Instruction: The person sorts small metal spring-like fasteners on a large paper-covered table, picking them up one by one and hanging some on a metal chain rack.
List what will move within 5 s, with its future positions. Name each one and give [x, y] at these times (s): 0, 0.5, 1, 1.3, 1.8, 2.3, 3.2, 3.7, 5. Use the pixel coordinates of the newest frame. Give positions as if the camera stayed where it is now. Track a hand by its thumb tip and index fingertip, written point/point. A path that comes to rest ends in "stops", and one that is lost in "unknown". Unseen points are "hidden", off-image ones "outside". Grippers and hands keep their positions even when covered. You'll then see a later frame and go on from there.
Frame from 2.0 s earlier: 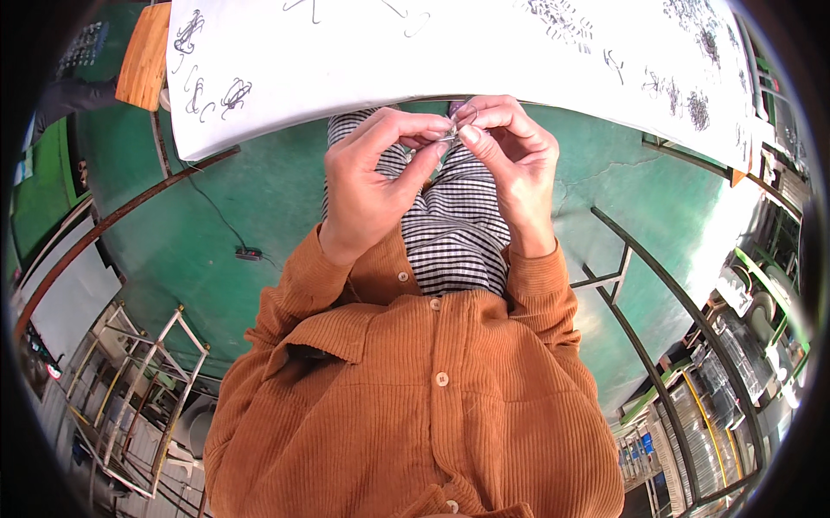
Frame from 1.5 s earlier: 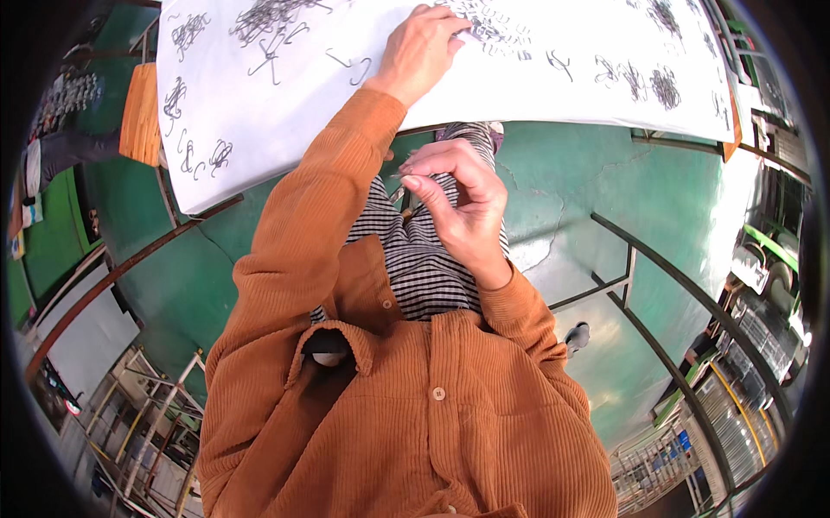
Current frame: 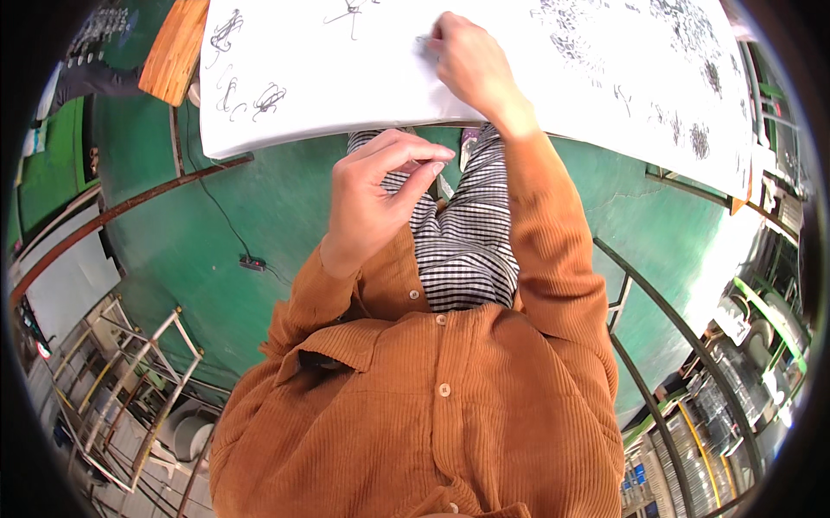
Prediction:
dark metal wire hook: [450, 52] [450, 52] [450, 52] [449, 53] [403, 61] [355, 74] stops
dark metal wire hook: [425, 40] [463, 142] [469, 148] [469, 163] [485, 170] [478, 172] [463, 136] hidden hidden
small metal spring fasteners: [447, 158] [440, 150] [419, 94] [434, 80] [457, 60] [476, 45] [463, 130] [467, 149] [473, 168]
left hand: [435, 165]/[447, 152] [434, 156]/[442, 124] [420, 103]/[431, 84] [430, 64]/[424, 57] [458, 37]/[466, 31] [474, 47]/[487, 39] [453, 135]/[460, 121] [456, 156]/[465, 143] [464, 170]/[472, 160]
right hand: [438, 45]/[441, 42] [455, 154]/[461, 146] [465, 156]/[476, 150] [463, 167]/[472, 162] [473, 172]/[485, 166] [468, 178]/[477, 173] [466, 148]/[473, 142] [419, 4]/outside [431, 28]/[436, 24]

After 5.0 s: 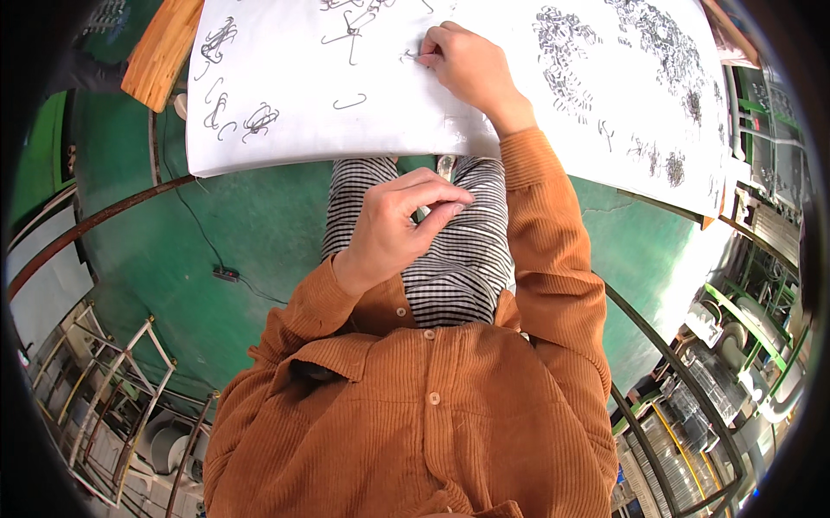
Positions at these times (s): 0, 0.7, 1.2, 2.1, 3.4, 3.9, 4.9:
dark metal wire hook: [411, 54] [441, 68] [414, 64] [494, 199] [480, 213] [462, 192] hidden
small metal spring fasteners: [466, 203] [465, 203] [459, 208] [467, 196] [517, 63] [448, 171] [430, 193]
left hand: [456, 205]/[465, 197] [454, 202]/[466, 195] [449, 206]/[458, 200] [460, 201]/[469, 178] [514, 68]/[517, 56] [438, 175]/[444, 159] [417, 201]/[427, 188]
right hand: [427, 55]/[433, 51] [684, 176]/[683, 177] [420, 56]/[422, 53] [476, 195]/[486, 191] [467, 207]/[479, 204] [456, 190]/[465, 188] [463, 81]/[440, 67]

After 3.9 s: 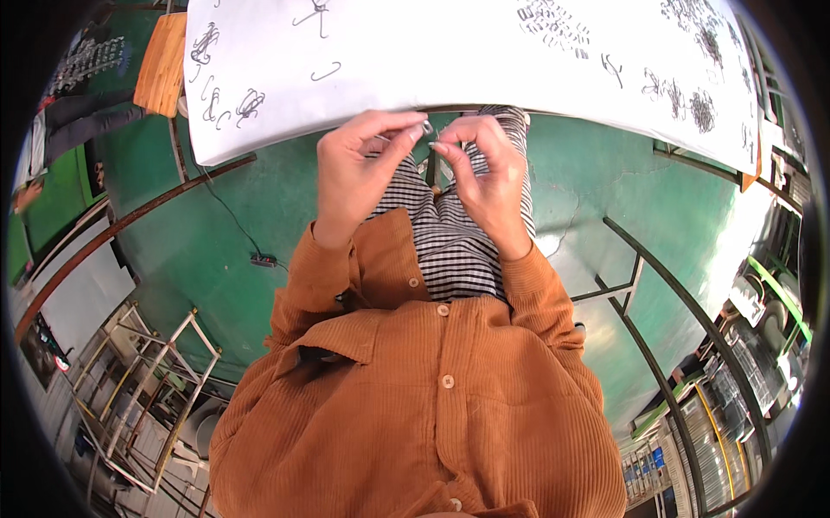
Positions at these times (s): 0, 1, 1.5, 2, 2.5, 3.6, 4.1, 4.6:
dark metal wire hook: hidden [385, 19] [395, 30] [440, 129] [456, 126] [460, 144] [460, 154] [432, 128]
small metal spring fasteners: [427, 126] [409, 150] [417, 151] [423, 143] [440, 142] hidden hidden [417, 94]
left hand: [416, 132]/[421, 114] [397, 161]/[404, 146] [407, 156]/[414, 143] [412, 151]/[412, 135] [427, 148]/[428, 135] [471, 59]/[473, 50] [468, 31]/[470, 20] [409, 100]/[415, 91]
right hand: [441, 145]/[448, 141] [436, 35]/[410, 27] [409, 30]/[409, 19] [439, 140]/[443, 135] [450, 142]/[458, 133] [457, 153]/[467, 148] [459, 162]/[469, 157] [437, 138]/[443, 134]

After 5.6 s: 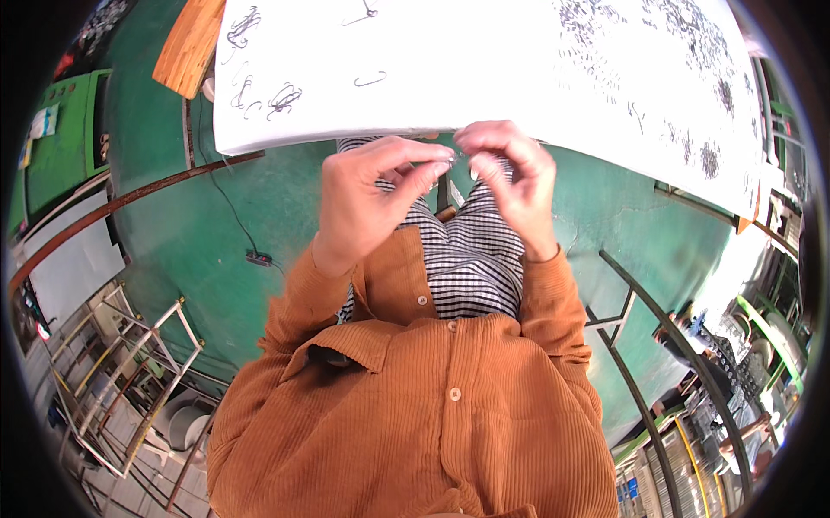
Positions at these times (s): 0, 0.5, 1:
dark metal wire hook: [358, 19] [375, 8] [488, 169]
small metal spring fasteners: [451, 159] [458, 185] [464, 178]
left hand: [437, 166]/[445, 149] [446, 190]/[455, 178] [454, 184]/[459, 168]
right hand: [462, 144]/[463, 133] [398, 19]/[394, 15] [491, 170]/[497, 165]

